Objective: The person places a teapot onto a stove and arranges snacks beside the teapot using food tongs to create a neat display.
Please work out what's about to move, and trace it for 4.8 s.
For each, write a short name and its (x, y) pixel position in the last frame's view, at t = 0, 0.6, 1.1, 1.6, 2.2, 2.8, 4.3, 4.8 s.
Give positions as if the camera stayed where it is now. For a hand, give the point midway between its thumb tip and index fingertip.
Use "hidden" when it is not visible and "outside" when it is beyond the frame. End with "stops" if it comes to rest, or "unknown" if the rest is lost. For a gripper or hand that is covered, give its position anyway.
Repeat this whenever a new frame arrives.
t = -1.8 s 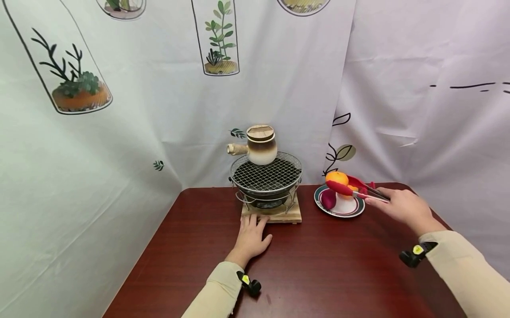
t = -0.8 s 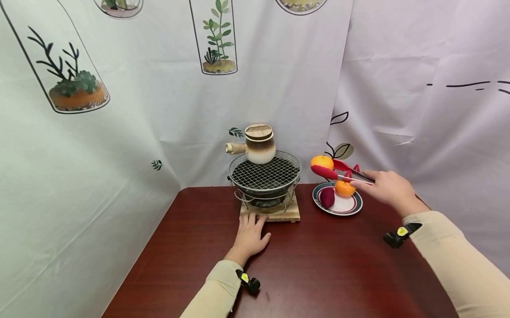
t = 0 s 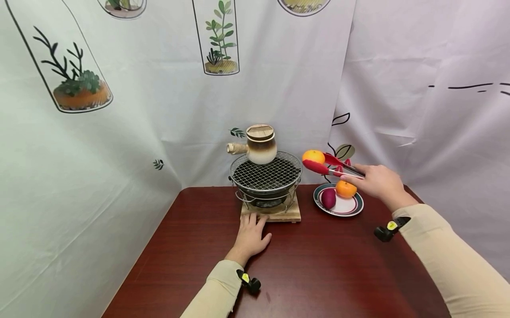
red-tipped metal food tongs: (335, 168) (326, 164) (318, 164) (311, 165) (307, 166) stops
orange: (313, 159) (305, 156) (298, 155) (292, 155) (289, 157) (288, 156) stops
right hand: (347, 172) (337, 168) (328, 168) (321, 168) (317, 168) stops

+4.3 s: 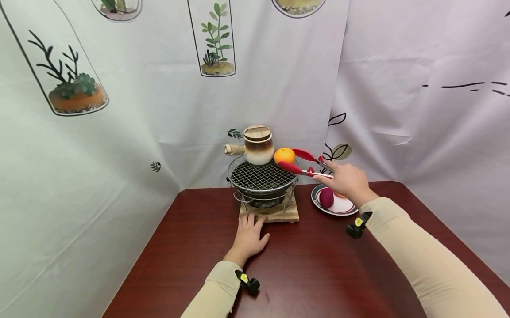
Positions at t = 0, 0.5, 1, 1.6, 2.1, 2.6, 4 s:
red-tipped metal food tongs: (308, 168) (306, 168) (311, 168) (346, 169) (360, 179) (364, 188) (359, 195)
right hand: (318, 170) (314, 170) (320, 170) (356, 173) (371, 184) (374, 193) (369, 202)

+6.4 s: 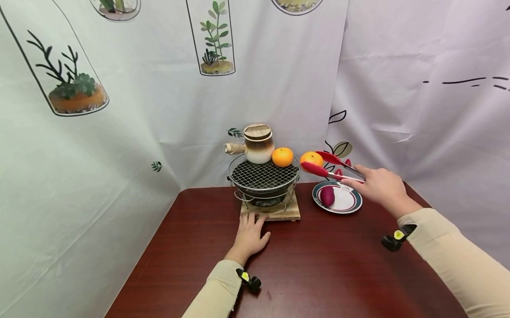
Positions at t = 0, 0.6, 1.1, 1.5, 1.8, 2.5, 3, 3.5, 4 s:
red-tipped metal food tongs: (335, 170) (325, 168) (317, 169) (314, 171) (310, 172) (304, 173) (306, 174) (315, 171) (337, 175)
orange: (312, 162) (301, 161) (293, 162) (289, 164) (285, 166) (280, 168) stops
right hand: (348, 174) (338, 173) (330, 174) (326, 175) (322, 176) (315, 177) (317, 176) (328, 174) (348, 179)

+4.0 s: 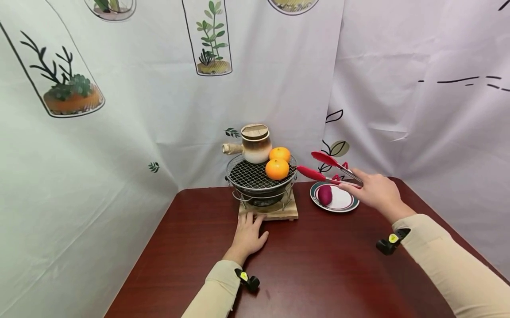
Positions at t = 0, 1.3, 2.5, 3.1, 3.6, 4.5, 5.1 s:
red-tipped metal food tongs: (334, 174) (344, 200) (339, 177) (329, 168) (319, 160) (298, 157) (281, 160)
purple sweet potato: (324, 195) (328, 193) (321, 168) (310, 157) (297, 150) (276, 147) (259, 152)
right hand: (345, 178) (353, 207) (349, 182) (339, 173) (329, 165) (309, 160) (291, 162)

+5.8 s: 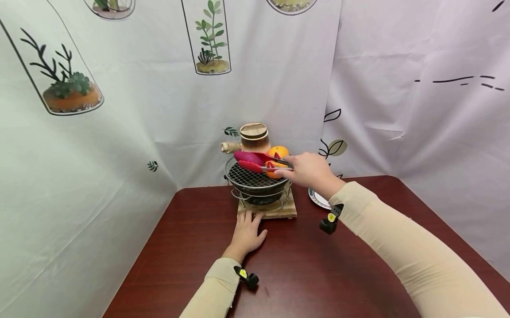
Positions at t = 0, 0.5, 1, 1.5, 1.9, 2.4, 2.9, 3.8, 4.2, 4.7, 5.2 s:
red-tipped metal food tongs: (267, 164) (265, 167) (262, 169) (262, 170) (262, 171) (266, 165) (293, 149) (347, 153) (364, 160) (376, 174) (384, 185)
purple sweet potato: (248, 159) (247, 162) (245, 166) (246, 170) stops
right hand: (276, 166) (274, 170) (270, 171) (270, 173) (270, 172) (273, 164) (303, 150) (357, 157) (373, 165) (388, 186) (393, 199)

